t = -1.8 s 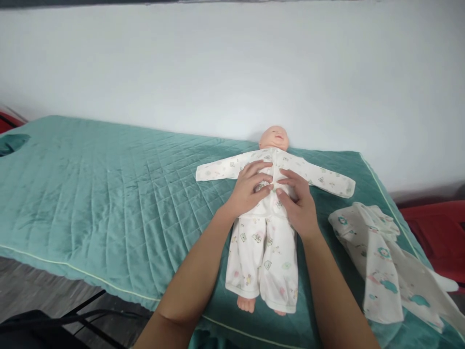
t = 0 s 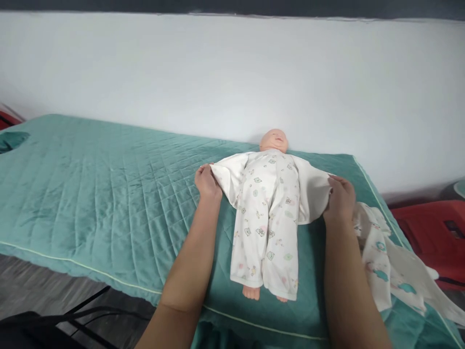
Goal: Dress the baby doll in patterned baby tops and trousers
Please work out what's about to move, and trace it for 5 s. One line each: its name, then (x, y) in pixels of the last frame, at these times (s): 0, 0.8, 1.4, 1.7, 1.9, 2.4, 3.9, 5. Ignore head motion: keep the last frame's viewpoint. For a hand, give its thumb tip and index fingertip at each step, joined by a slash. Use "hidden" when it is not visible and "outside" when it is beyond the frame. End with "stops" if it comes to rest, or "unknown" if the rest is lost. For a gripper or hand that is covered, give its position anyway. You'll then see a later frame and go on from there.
baby doll: (270, 189) (270, 189) (270, 189) (272, 191) (275, 195) (278, 197) (269, 191) (264, 191)
white floral baby top: (307, 184) (238, 180) (234, 187) (235, 187) (237, 186) (240, 187) (302, 195) (297, 187)
left hand: (207, 164)/(207, 166) (229, 161)/(234, 157) (230, 166)/(231, 160) (229, 165)/(231, 163) (224, 164)/(229, 158) (221, 166)/(223, 152) (302, 174)/(301, 173) (291, 158)/(294, 157)
right hand: (331, 180)/(332, 179) (312, 169)/(306, 169) (237, 168)/(232, 165) (234, 167)/(233, 163) (243, 165)/(242, 160) (243, 163)/(242, 157) (311, 169)/(307, 168) (323, 169)/(323, 164)

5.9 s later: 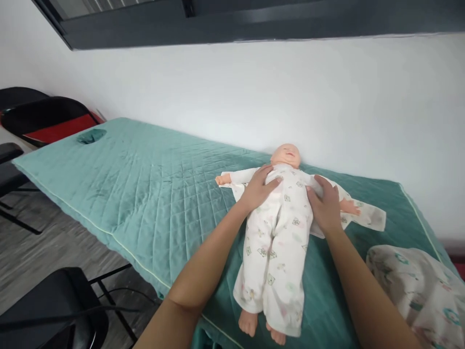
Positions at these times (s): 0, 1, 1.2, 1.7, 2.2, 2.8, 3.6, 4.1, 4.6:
white floral baby trousers: (276, 247) (272, 246) (272, 246) (272, 247) (270, 250) (269, 253) (272, 266) (272, 271) (273, 265)
left hand: (281, 179)/(278, 168) (286, 184)/(282, 170) (285, 185)/(282, 172) (284, 185)/(282, 180) (285, 188)/(283, 188) (276, 187)/(269, 197) (265, 214)/(260, 211) (261, 213)/(260, 212) (261, 214)/(260, 211)
right hand: (308, 186)/(312, 177) (284, 190)/(299, 171) (280, 193)/(294, 169) (281, 195)/(289, 176) (284, 192)/(292, 191) (284, 192)/(289, 200) (293, 208)/(297, 219) (305, 226)/(306, 239) (303, 228)/(307, 238)

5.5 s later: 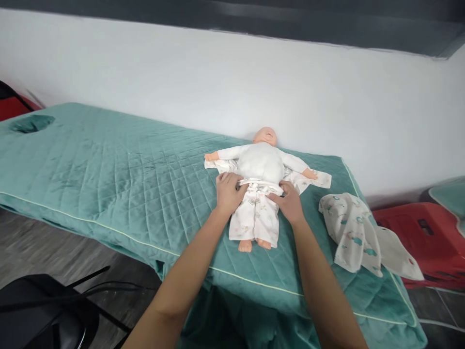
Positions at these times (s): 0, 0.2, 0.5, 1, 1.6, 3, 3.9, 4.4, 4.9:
white floral baby trousers: (255, 212) (255, 216) (256, 216) (255, 215) (256, 215) (251, 231) (257, 276) (279, 270) (269, 275)
left hand: (245, 183)/(243, 185) (242, 195)/(240, 198) (243, 201)/(242, 197) (244, 196)/(242, 197) (247, 215)/(244, 207) (240, 248)/(248, 225) outside/(223, 303) unknown
right hand: (267, 193)/(276, 193) (270, 195)/(277, 196) (275, 199)/(276, 201) (267, 208)/(273, 212) (271, 209)/(272, 208) (260, 251)/(259, 236) outside/(318, 312) unknown

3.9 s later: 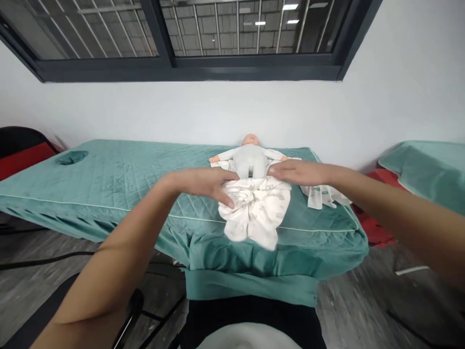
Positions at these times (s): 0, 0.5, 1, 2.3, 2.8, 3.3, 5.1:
baby doll: (250, 160) (250, 160) (250, 160) (247, 159) (239, 150) (191, 152) (193, 154)
white floral baby top: (274, 163) (274, 163) (274, 163) (274, 163) (274, 163) (274, 163) (261, 184)
white floral baby trousers: (254, 207) (259, 183) (258, 197) (224, 193) (224, 193) (224, 193) (254, 172)
left hand: (238, 200)/(235, 190) (248, 169)/(243, 161) (232, 161)/(221, 166) (235, 163)/(237, 164) (231, 150)/(239, 155) (180, 150)/(185, 153) (243, 168)/(242, 166)
right hand: (267, 175)/(272, 186) (274, 156)/(286, 154) (270, 134)/(271, 146) (252, 146)/(263, 139) (238, 136)/(242, 138) (196, 139)/(203, 136) (258, 185)/(259, 169)

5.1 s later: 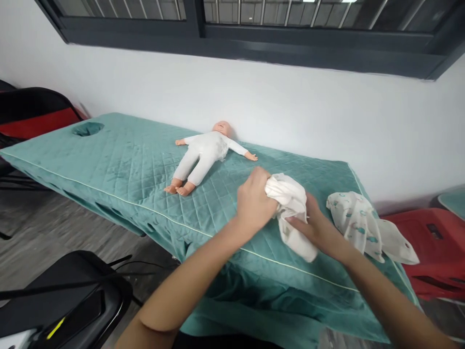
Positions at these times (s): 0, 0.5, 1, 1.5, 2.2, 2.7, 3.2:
white floral baby top: (292, 215) (265, 219) (175, 236) (21, 304) outside outside outside
white floral baby trousers: (288, 202) (259, 213) (173, 224) (28, 303) outside outside (0, 347)
left hand: (273, 190)/(272, 188) (253, 248)/(254, 249) (185, 224)/(180, 210) (46, 285)/(27, 289) (52, 339)/(67, 313) (53, 344)/(76, 319) (119, 304)/(130, 287)

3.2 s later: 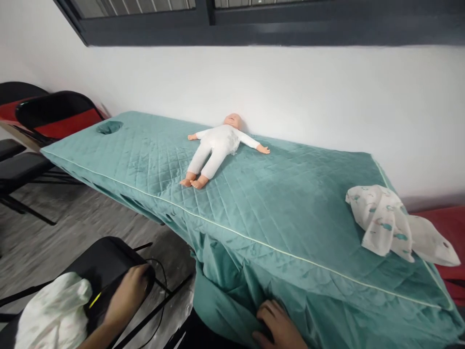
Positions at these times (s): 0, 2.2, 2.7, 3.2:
white floral baby top: (52, 315) hidden hidden (116, 266)
white floral baby trousers: (56, 310) hidden hidden (117, 265)
white baby top with teal print: (398, 228) (398, 228) (398, 228) (388, 222)

